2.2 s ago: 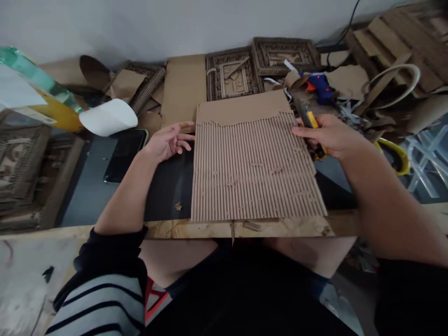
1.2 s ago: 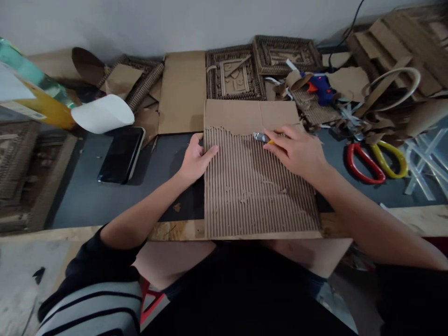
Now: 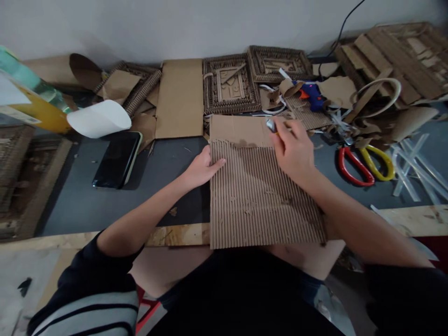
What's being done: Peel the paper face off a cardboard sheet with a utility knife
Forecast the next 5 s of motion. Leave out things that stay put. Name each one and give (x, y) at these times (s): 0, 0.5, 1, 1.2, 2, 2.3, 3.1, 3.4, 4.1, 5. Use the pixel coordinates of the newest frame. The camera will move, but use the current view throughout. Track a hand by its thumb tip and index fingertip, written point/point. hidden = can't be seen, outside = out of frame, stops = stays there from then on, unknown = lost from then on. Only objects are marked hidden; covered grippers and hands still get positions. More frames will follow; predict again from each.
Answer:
corrugated cardboard sheet: (262, 180) (261, 184) (261, 182) (261, 182) (257, 181) (258, 182) (259, 191) (256, 193) (255, 191) (258, 178)
yellow utility knife: (286, 133) (302, 145) (302, 145) (302, 145) (287, 130) (272, 143) (287, 131) (291, 126) (291, 126) (271, 147)
right hand: (268, 137)/(266, 123) (249, 151)/(247, 148) (255, 143)/(254, 146) (269, 131)/(263, 135) (276, 135)/(282, 132) (264, 144)/(261, 141) (274, 134)/(276, 119) (260, 144)/(265, 127) (286, 124)/(286, 115) (260, 149)/(264, 135)

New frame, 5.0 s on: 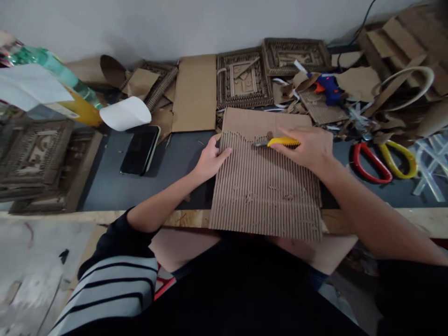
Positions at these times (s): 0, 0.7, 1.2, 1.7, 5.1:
yellow utility knife: (281, 143) (285, 144) (279, 147) (281, 147) (305, 133)
right hand: (271, 145)/(275, 131) (276, 145)/(269, 136) (271, 149)/(265, 142) (273, 148)/(268, 143) (260, 142)/(258, 146)

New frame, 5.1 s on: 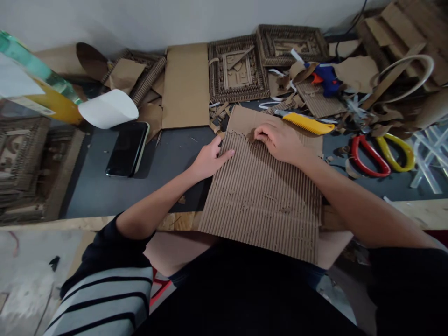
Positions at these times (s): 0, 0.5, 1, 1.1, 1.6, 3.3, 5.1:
corrugated cardboard sheet: hidden hidden (267, 183) (267, 183) (264, 179) (256, 115) (275, 137)
yellow utility knife: (306, 122) (306, 122) (306, 122) (306, 122) (306, 122) (321, 102) (279, 145)
right hand: (257, 136)/(255, 141) (264, 120)/(260, 117) (241, 138)/(245, 136) (243, 137)/(246, 136) (262, 123)/(256, 125) (310, 114)/(310, 107) (270, 145)/(271, 141)

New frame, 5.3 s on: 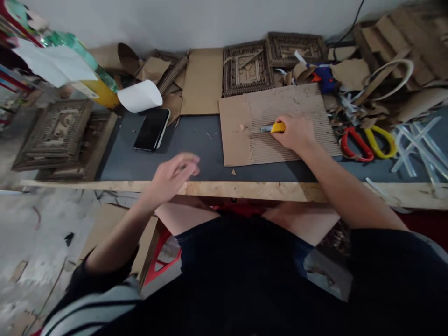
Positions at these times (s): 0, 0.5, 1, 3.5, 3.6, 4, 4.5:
corrugated cardboard sheet: (275, 125) (275, 126) (275, 117) hidden (272, 114) stops
yellow utility knife: (278, 128) (279, 126) (284, 117) (272, 121) (270, 127) (273, 139) (269, 141)
left hand: (197, 168)/(198, 168) (221, 113)/(211, 109) (237, 123)/(232, 118) unknown
right hand: (270, 132)/(272, 128) (269, 128)/(272, 126) (273, 120)/(276, 112) (270, 127)/(266, 122) (267, 133)/(260, 124) (260, 146)/(259, 143) (252, 149)/(257, 143)

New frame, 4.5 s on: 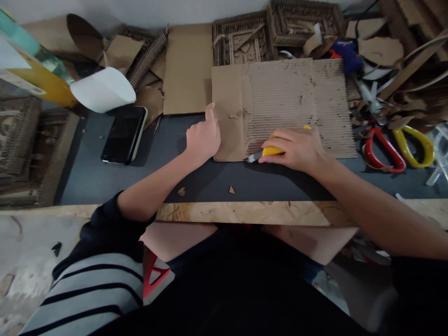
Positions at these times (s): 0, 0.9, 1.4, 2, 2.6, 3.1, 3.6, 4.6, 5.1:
yellow utility knife: (276, 149) (299, 122) (299, 122) (299, 122) (291, 119) (281, 141) (276, 141) (317, 122) (317, 122)
left hand: (217, 121)/(213, 106) (215, 123)/(214, 108) (214, 122)/(215, 108) (214, 123)/(214, 109) (218, 111)/(210, 97) (224, 116)/(216, 95) (222, 116)/(214, 93) (229, 123)/(222, 102) (231, 124)/(227, 104)
right hand: (254, 158)/(259, 148) (249, 143)/(248, 148) (246, 154)/(244, 157) (264, 121)/(266, 132) (274, 123)/(275, 113) (261, 155)/(255, 148) (253, 153)/(249, 147) (249, 157)/(249, 164) (250, 148)/(247, 154)

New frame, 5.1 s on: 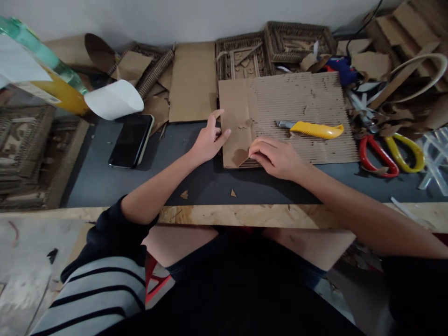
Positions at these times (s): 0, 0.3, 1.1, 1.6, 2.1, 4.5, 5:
brown paper facing strip: (237, 121) (237, 122) (235, 120) (235, 118) (236, 117) (234, 106) (231, 90)
left hand: (233, 131)/(228, 112) (234, 132)/(228, 113) (235, 131)/(223, 111) (236, 129)/(230, 117) (241, 156)/(239, 125) unknown
right hand: (250, 154)/(248, 159) (251, 153)/(250, 158) (241, 159)/(231, 164) (237, 143)/(234, 148) (237, 139)/(237, 143) (257, 118)/(245, 120) (242, 139)/(235, 120)

